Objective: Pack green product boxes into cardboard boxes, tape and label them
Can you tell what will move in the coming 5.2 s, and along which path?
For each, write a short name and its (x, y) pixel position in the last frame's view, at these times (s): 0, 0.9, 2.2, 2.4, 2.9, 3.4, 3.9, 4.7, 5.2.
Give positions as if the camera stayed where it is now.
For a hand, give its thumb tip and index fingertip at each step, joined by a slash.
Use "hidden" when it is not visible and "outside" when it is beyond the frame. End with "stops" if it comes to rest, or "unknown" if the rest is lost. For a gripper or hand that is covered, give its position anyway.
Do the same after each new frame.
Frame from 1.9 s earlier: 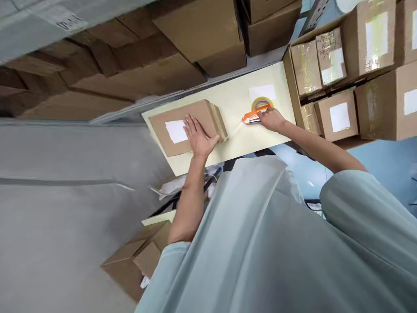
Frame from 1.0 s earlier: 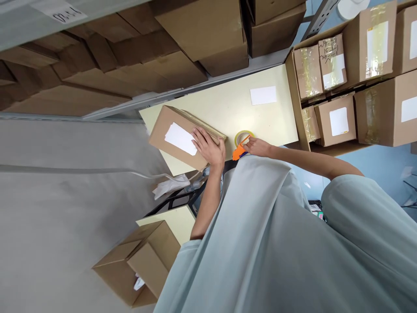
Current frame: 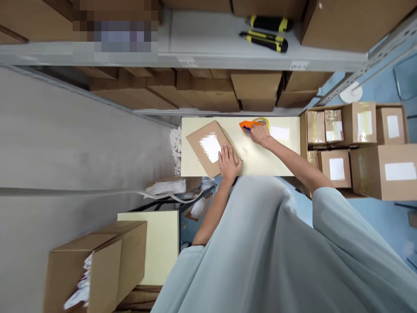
brown cardboard box with white label: (212, 148) (200, 155) (216, 144) (214, 144) (218, 148) (225, 148) (213, 140) (212, 151) (220, 135)
orange and blue tape dispenser: (254, 126) (197, 25) hidden hidden hidden hidden (202, 28) stops
left hand: (238, 160)/(231, 147) (215, 97)/(220, 86) (229, 146)/(225, 141) (230, 146)/(226, 140) (238, 143)/(233, 135) (204, 127)/(206, 133) (201, 140)/(207, 142) (216, 150)/(211, 145) (213, 150)/(212, 146)
right hand: (250, 134)/(253, 132) (207, 36)/(204, 27) (241, 160)/(234, 156) (233, 148)/(225, 147) (251, 154)/(247, 158) unknown

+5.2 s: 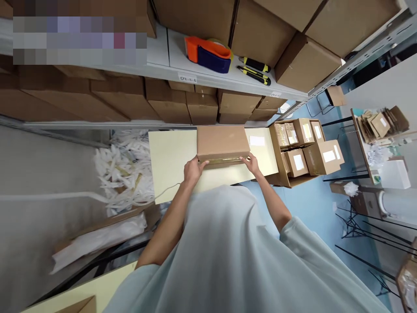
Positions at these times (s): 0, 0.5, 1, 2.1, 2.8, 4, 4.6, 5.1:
brown cardboard box with white label: (223, 145) (216, 151) (214, 151) hidden (225, 153) (222, 157) (223, 154) (224, 147)
right hand: (239, 155)/(240, 155) (240, 164)/(240, 155) (241, 163)/(237, 152) unknown

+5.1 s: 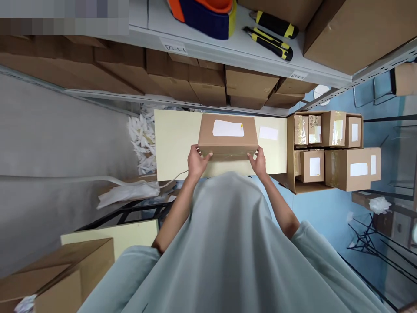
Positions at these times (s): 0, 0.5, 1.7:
brown cardboard box with white label: (227, 136) (222, 142) (220, 141)
left hand: (211, 154)/(202, 147) (216, 164)/(201, 147) (260, 142)/(257, 134)
right hand: (248, 152)/(253, 146) (258, 155)/(255, 149) (273, 138)/(270, 139)

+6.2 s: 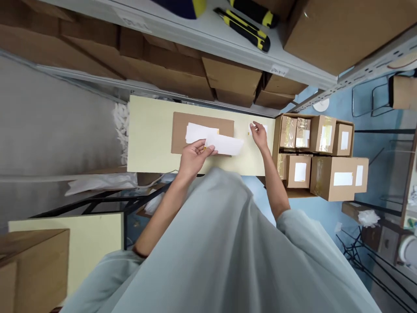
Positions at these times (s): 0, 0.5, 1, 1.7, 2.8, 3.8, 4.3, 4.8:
white adhesive label with yellow corner: (224, 144) (185, 146) (145, 134) (105, 171) (123, 154) (160, 145) (189, 161) (199, 149)
left hand: (219, 146)/(214, 144) (172, 156)/(183, 155) (113, 171)/(136, 167) (72, 174)/(95, 173) (33, 102)/(35, 98) (143, 151)/(150, 153) (179, 163)/(179, 163) (184, 153)/(179, 141)
right hand: (250, 125)/(251, 121) (179, 157)/(194, 165) (140, 144)/(164, 161) (99, 159)/(129, 151) (117, 159)/(141, 165) (146, 176)/(155, 179) (201, 150)/(204, 151) (212, 159)/(216, 163)

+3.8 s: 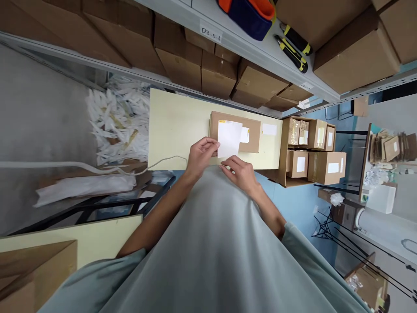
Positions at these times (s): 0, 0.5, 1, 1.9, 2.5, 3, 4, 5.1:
white adhesive label with yellow corner: (229, 139) (249, 153) (255, 143) (243, 139) (236, 133) stops
left hand: (222, 144)/(216, 146) (244, 154)/(238, 155) (238, 147)/(229, 136) (227, 138)/(225, 139) (221, 132)/(221, 133) (220, 132)/(221, 133) (229, 138)/(225, 123) (222, 136)/(221, 124)
right hand: (219, 165)/(219, 168) (261, 143)/(255, 145) (264, 150)/(263, 155) (256, 139)/(255, 144) (247, 133)/(246, 137) (246, 134)/(246, 137) (243, 138)/(244, 128) (246, 137)/(246, 127)

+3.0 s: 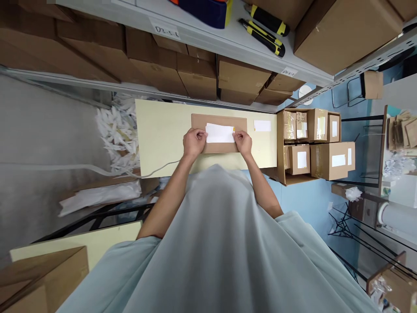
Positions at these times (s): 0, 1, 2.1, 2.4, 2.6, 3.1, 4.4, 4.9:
brown cardboard box with white label: (219, 133) (219, 133) (219, 133) (219, 133) (220, 133) (219, 141) (252, 146) (307, 139)
white adhesive label with yellow corner: (220, 133) (220, 133) (220, 133) (220, 133) (220, 131) hidden (269, 135) (323, 138)
left hand: (204, 134)/(205, 135) (213, 139)/(209, 124) (206, 138)/(205, 125) (197, 147)/(187, 140) (209, 153)/(196, 141) (195, 140)/(192, 140) (237, 139)/(231, 129) (292, 129)/(292, 120)
right hand: (233, 133)/(234, 137) (230, 138)/(231, 127) (233, 136)/(233, 126) (250, 147)/(251, 142) (239, 151)/(240, 145) (243, 135)/(243, 136) (267, 160)/(266, 157) (303, 162)/(302, 161)

